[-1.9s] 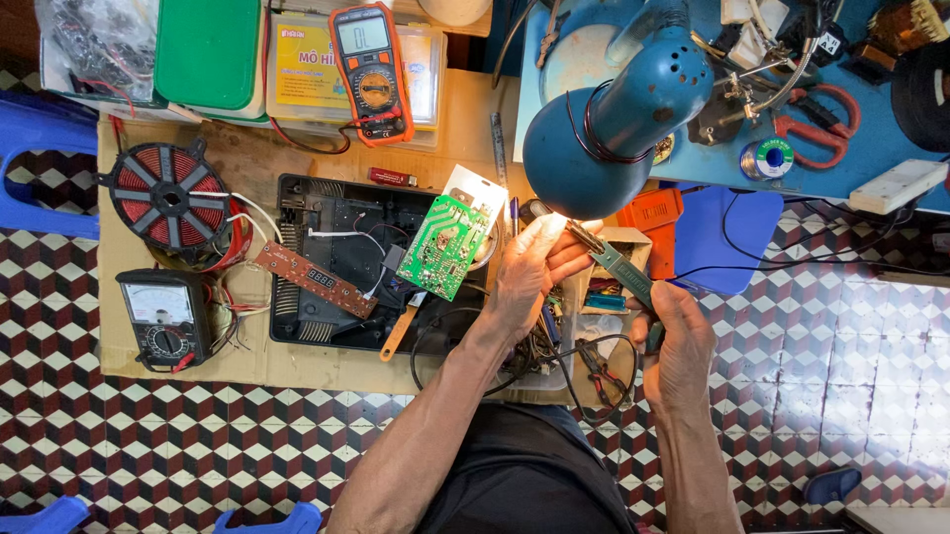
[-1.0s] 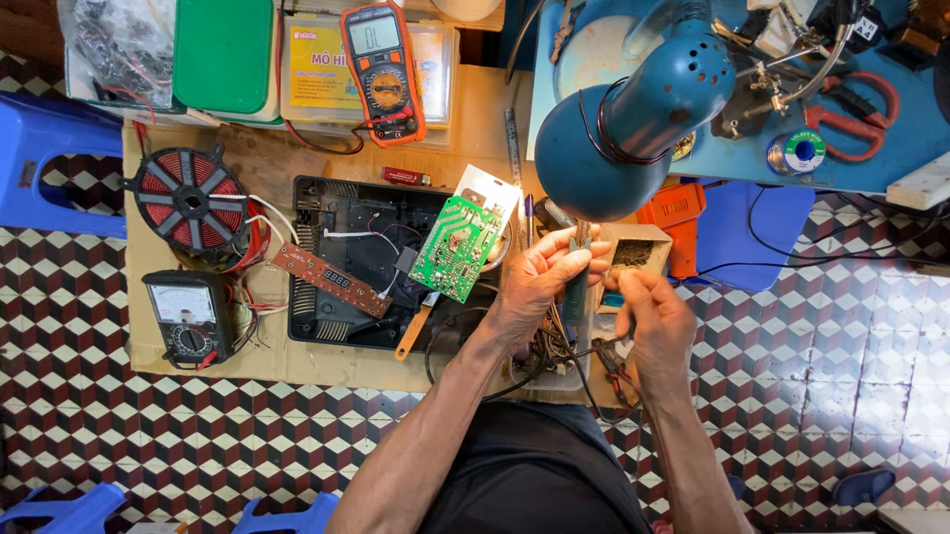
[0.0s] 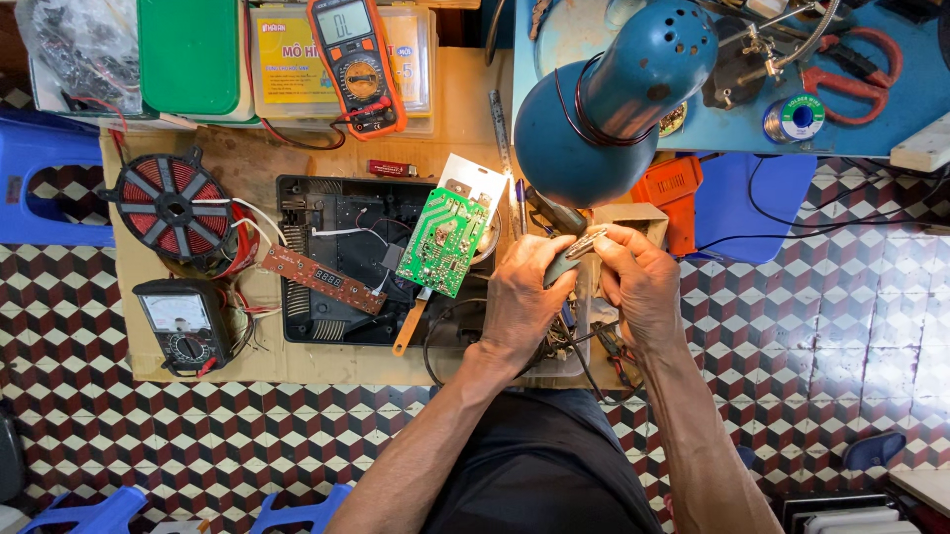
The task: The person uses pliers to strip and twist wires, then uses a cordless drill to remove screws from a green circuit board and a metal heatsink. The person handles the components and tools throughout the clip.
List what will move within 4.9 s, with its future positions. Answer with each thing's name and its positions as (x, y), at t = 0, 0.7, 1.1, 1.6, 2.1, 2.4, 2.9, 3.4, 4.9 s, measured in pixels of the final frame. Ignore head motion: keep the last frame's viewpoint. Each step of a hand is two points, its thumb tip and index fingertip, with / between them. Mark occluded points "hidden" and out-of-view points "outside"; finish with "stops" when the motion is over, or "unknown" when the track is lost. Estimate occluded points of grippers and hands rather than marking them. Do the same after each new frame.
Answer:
dark green soldering iron: (558, 267) (552, 274) (552, 282) (538, 298) (536, 302) (537, 298) (530, 301) (533, 295) (551, 312)
small teal-handled screwdriver: hidden hidden hidden hidden hidden (608, 258) (570, 278) (572, 278) (611, 316)
left hand: (573, 269)/(571, 237) (577, 266)/(574, 248) (569, 279)/(568, 263) (552, 272)/(557, 275) (547, 271)/(547, 271) (546, 270)/(553, 269) (541, 270)/(548, 275) (544, 281)/(550, 266) (535, 303)/(545, 303)
right hand: (604, 241)/(592, 230) (599, 244)/(597, 233) (594, 242)/(592, 230) (584, 243)/(571, 235) (577, 246)/(570, 236) (581, 244)/(573, 234) (556, 249)/(540, 257) (563, 240)/(542, 254) (606, 267)/(590, 276)

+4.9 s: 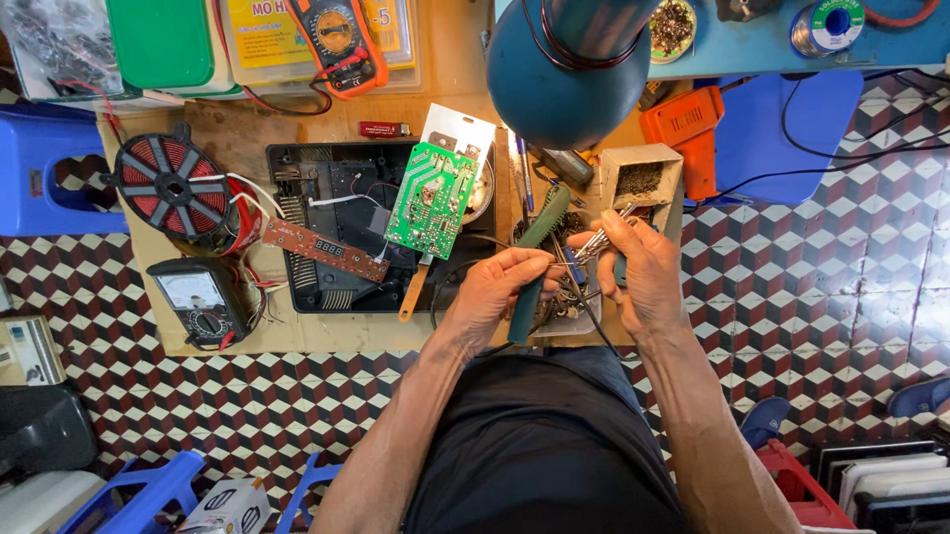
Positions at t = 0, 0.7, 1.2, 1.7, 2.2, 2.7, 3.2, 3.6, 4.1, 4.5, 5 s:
dark green soldering iron: (555, 270) (557, 275) (545, 275) (539, 275) (544, 274) (557, 275) (554, 284) (544, 291) (539, 286) (549, 287) (555, 286)
small teal-handled screwdriver: (620, 270) (629, 289) hidden hidden hidden hidden hidden (591, 290) hidden hidden hidden
left hand: (538, 261)/(550, 260) (534, 244)/(541, 265) (518, 240)/(527, 254) (522, 240)/(544, 256) (530, 235)/(540, 252) (543, 240)/(549, 259) (542, 242)/(558, 262) (528, 243)/(537, 264) (515, 242)/(521, 254) (525, 247)/(523, 259) (537, 250)/(530, 260)
right hand: (613, 217)/(596, 229) (626, 233)/(610, 244) (587, 237)/(570, 249) (584, 238)/(565, 250) (584, 243)/(570, 257) (611, 239)/(591, 251) (590, 250)/(578, 264) (563, 262)/(561, 278) (564, 253)/(555, 269) (597, 249)/(582, 265) (598, 251)/(582, 262)

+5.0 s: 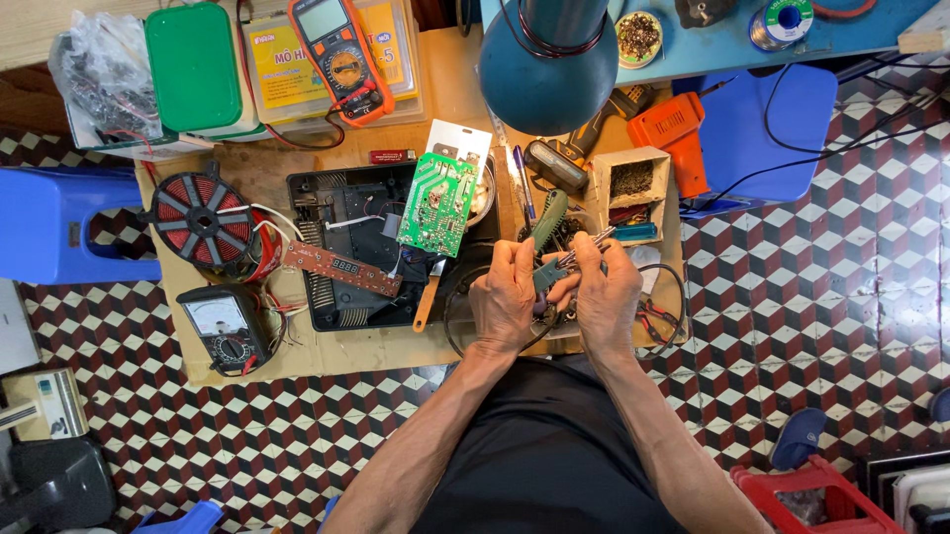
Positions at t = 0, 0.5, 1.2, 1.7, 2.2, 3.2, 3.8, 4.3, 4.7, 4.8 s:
dark green soldering iron: (548, 276) (552, 273) (552, 269) (553, 265) (558, 260) (564, 240) (561, 241) (559, 248) stops
small teal-handled screwdriver: hidden hidden (608, 268) (611, 265) (612, 268) (614, 277) (610, 284) (645, 278) (649, 277) (639, 276)
left hand: (529, 244)/(524, 256) (541, 241)/(533, 249) (533, 235)/(529, 250) (539, 227)/(536, 239) (546, 223)/(548, 229) (548, 199)/(558, 212) (550, 199)/(563, 215) (549, 208)/(562, 226) stops
right hand: (582, 238)/(571, 253) (581, 241)/(572, 255) (588, 238)/(575, 254) (590, 236)/(576, 242) (586, 239)/(572, 237) (579, 254)/(565, 224) (582, 256)/(577, 236) (610, 247)/(613, 232) (616, 240)/(655, 208) (604, 242)/(637, 215)

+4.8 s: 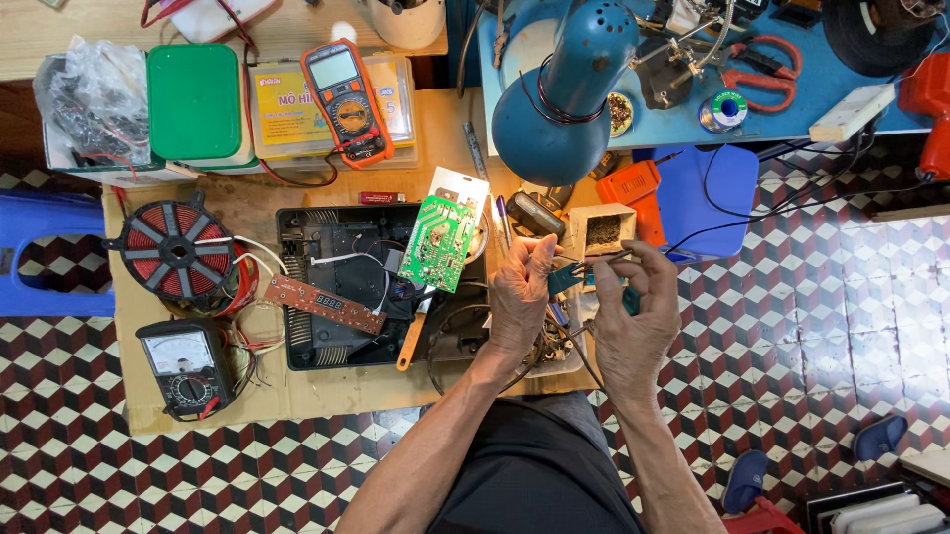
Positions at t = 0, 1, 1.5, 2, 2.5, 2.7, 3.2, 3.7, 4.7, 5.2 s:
dark green soldering iron: (561, 277) (559, 290) (547, 283) (551, 292) (538, 295) (534, 301) (536, 304) (544, 294) (543, 300) (543, 308)
small teal-handled screwdriver: (629, 297) (634, 306) (666, 311) (647, 321) (634, 351) (633, 353) (602, 347) (619, 309) (616, 339) (607, 354)
left hand: (551, 244)/(555, 258) (553, 246)/(554, 270) (546, 257)/(553, 277) (557, 253)/(560, 272) (556, 249)/(562, 273) (556, 255)/(560, 285) (559, 264)/(555, 286) (543, 257)/(538, 268) (552, 242)/(549, 263) (554, 238)/(558, 261)
right hand: (599, 267)/(626, 246) (613, 275)/(617, 280) (641, 279)/(640, 282) (616, 289)/(614, 286) (594, 316)/(594, 305) (590, 315)/(598, 300) (559, 316)/(568, 303) (585, 284)/(580, 292) (582, 319)/(562, 288) (567, 335)/(555, 313)

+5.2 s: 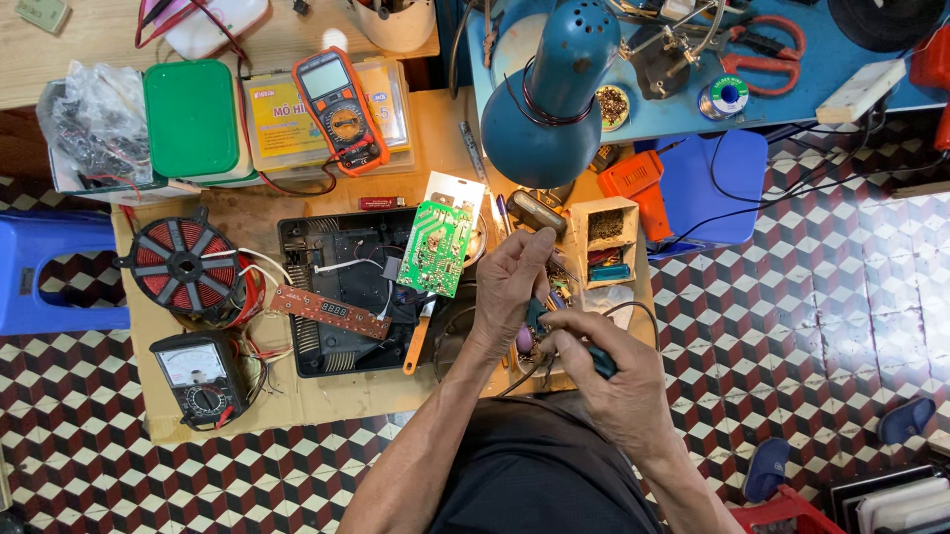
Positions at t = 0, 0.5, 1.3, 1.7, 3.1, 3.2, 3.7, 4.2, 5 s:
small teal-handled screwdriver: (601, 359) (640, 363) (622, 366) (636, 369) (615, 336) (641, 334) (636, 332) (604, 353) (592, 354)
right hand: (560, 341)/(548, 318) (594, 326)/(611, 308) (573, 333)/(582, 311) (587, 327)/(608, 314) (578, 309)/(579, 299) (602, 300)/(607, 303) (596, 299)/(597, 303) (562, 326)/(569, 319) (559, 322)/(567, 322)

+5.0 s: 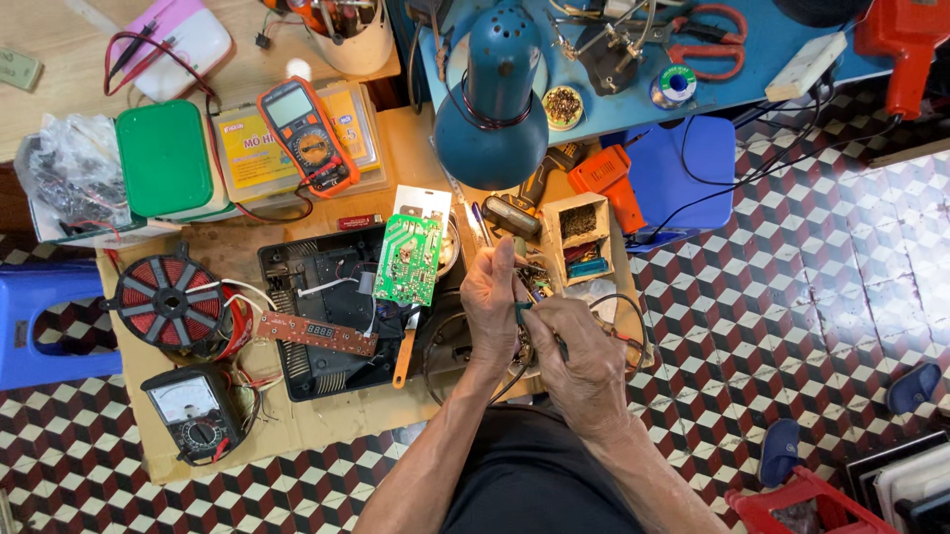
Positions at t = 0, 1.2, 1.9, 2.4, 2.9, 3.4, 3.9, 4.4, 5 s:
dark green soldering iron: (520, 311) (545, 287) (572, 266) (550, 251) (528, 252) (521, 255) (521, 252) (533, 257) (531, 258)
small teal-handled screwdriver: (561, 346) (610, 311) (643, 269) (594, 227) (576, 207) (570, 207) (568, 208) (557, 238) (554, 242)
left hand: (504, 246)/(518, 269) (522, 233)/(523, 259) (546, 221)/(551, 235) (526, 210)/(544, 229) (518, 208)/(520, 196) (513, 206)/(514, 197) stops
right hand: (528, 317)/(535, 317) (580, 296)/(575, 291) (608, 272)/(599, 258) (561, 226)/(557, 220) (541, 204)/(537, 217) (537, 201)/(526, 214) (535, 202)/(525, 218) stops

